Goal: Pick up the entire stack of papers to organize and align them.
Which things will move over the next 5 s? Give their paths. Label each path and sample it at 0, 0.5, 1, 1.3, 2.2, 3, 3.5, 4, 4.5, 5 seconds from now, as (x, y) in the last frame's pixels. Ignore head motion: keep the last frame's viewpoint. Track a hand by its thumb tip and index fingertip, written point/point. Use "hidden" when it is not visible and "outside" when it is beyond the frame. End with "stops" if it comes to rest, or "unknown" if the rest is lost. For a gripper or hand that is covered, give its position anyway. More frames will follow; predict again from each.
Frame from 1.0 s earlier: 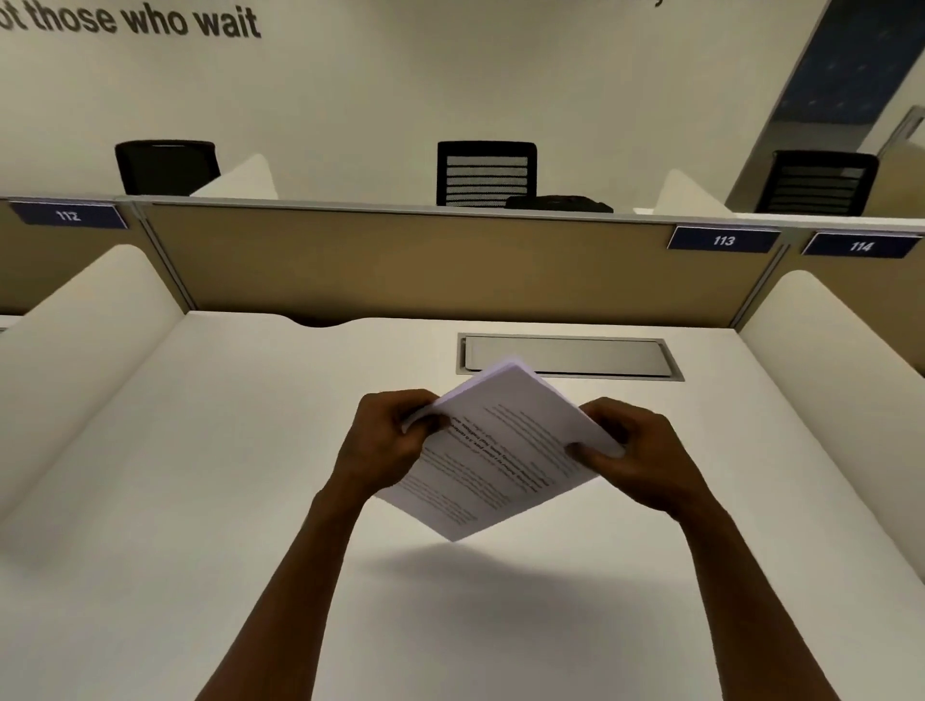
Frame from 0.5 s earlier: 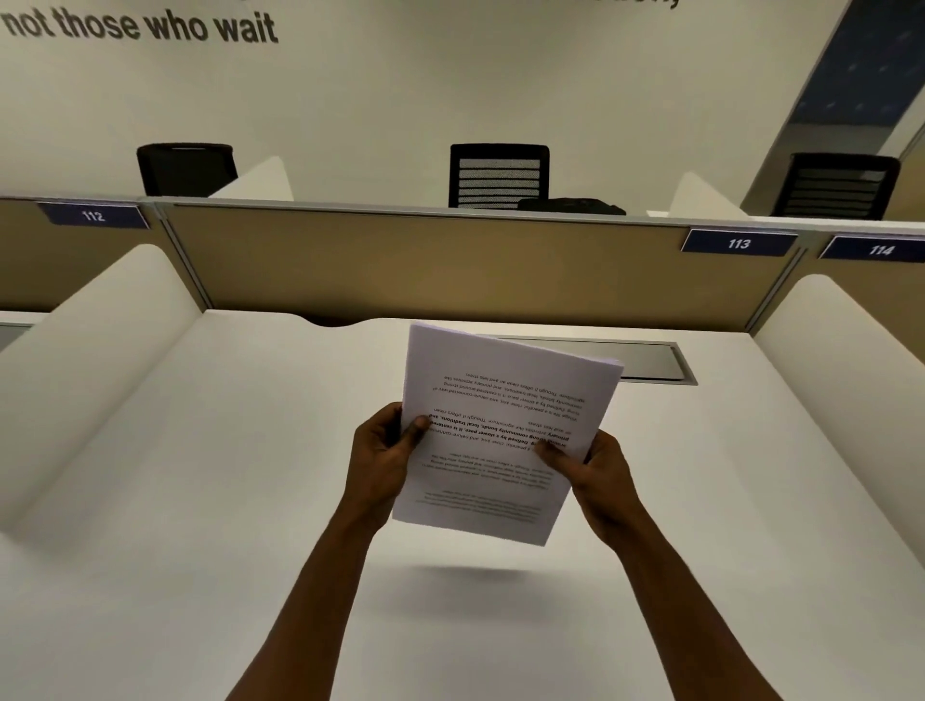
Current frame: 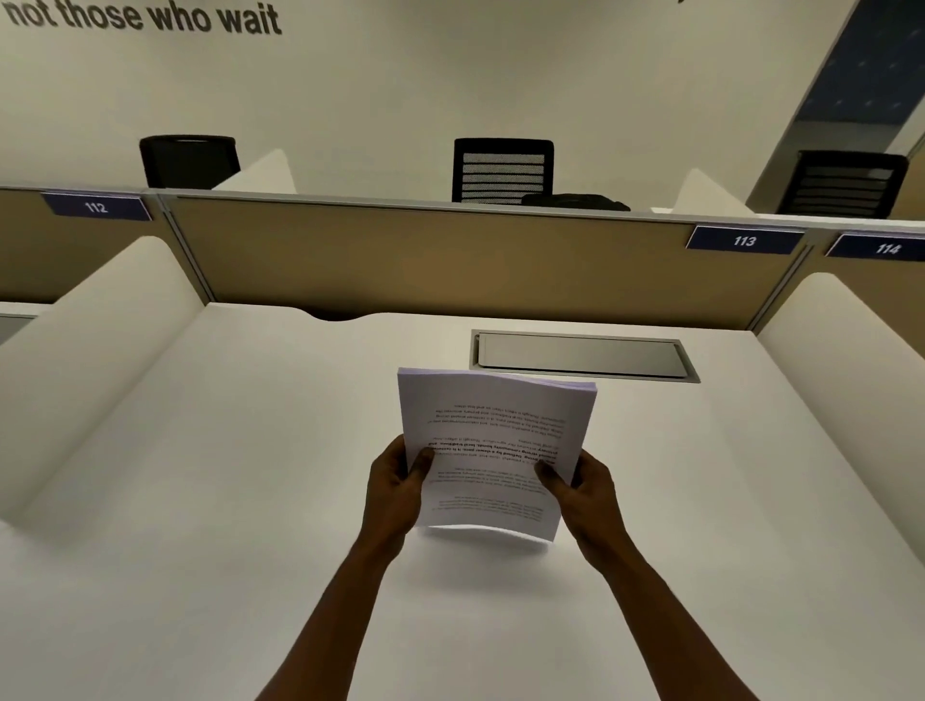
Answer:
stack of printed white papers: (491, 455) (490, 462) (493, 467) (487, 452) (480, 485) (481, 485) (478, 481) (492, 478) (446, 481) (410, 463)
left hand: (429, 450)/(435, 434) (428, 465)/(437, 448) (456, 400)/(443, 336) (441, 399)/(446, 408) (406, 474)/(410, 467) (404, 477)/(401, 459) (402, 490)/(402, 476) (380, 485)/(354, 461) (418, 446)/(414, 411) (369, 446)/(376, 448)
right hand: (537, 462)/(536, 445) (532, 480)/(530, 463) (538, 449)/(523, 439) (548, 448)/(544, 422) (539, 513)/(546, 490) (552, 485)/(557, 463) (554, 481)/(556, 461) (557, 447)/(547, 428) (498, 417)/(485, 405) (511, 385)/(467, 415)

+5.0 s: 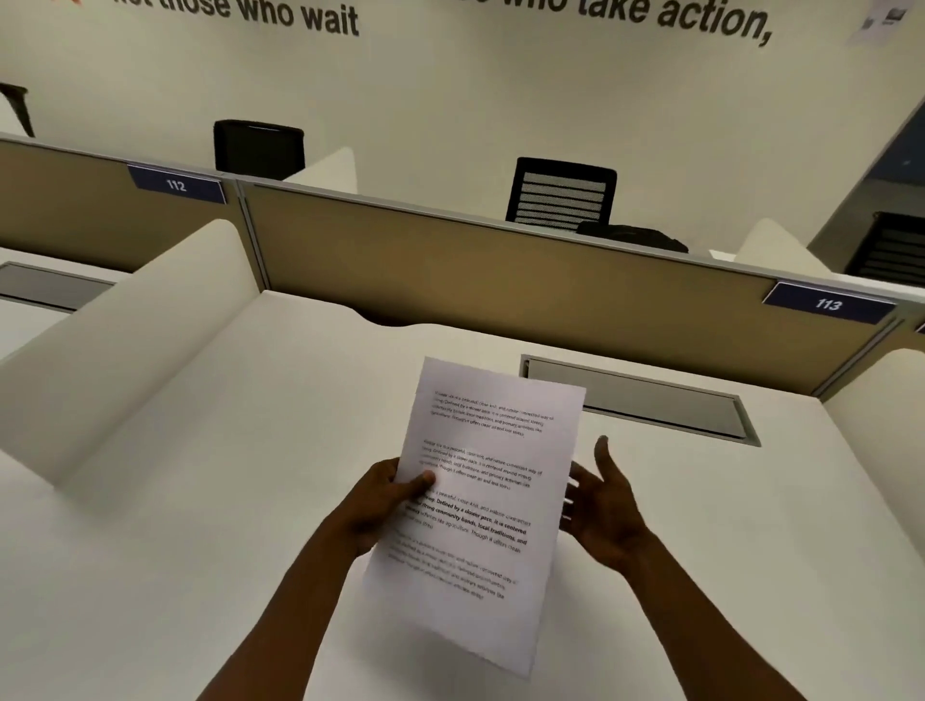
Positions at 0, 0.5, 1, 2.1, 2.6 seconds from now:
stack of printed white papers: (478, 503) (477, 512) (491, 373) (479, 388) (479, 388)
left hand: (440, 478)/(442, 478) (452, 475)/(414, 458) (464, 363)/(438, 354) (462, 380)/(431, 364) (457, 391)/(428, 367)
right hand: (602, 438)/(543, 458) (527, 505)/(520, 491) (527, 385)/(541, 379) (510, 410)/(529, 393) (510, 413)/(529, 395)

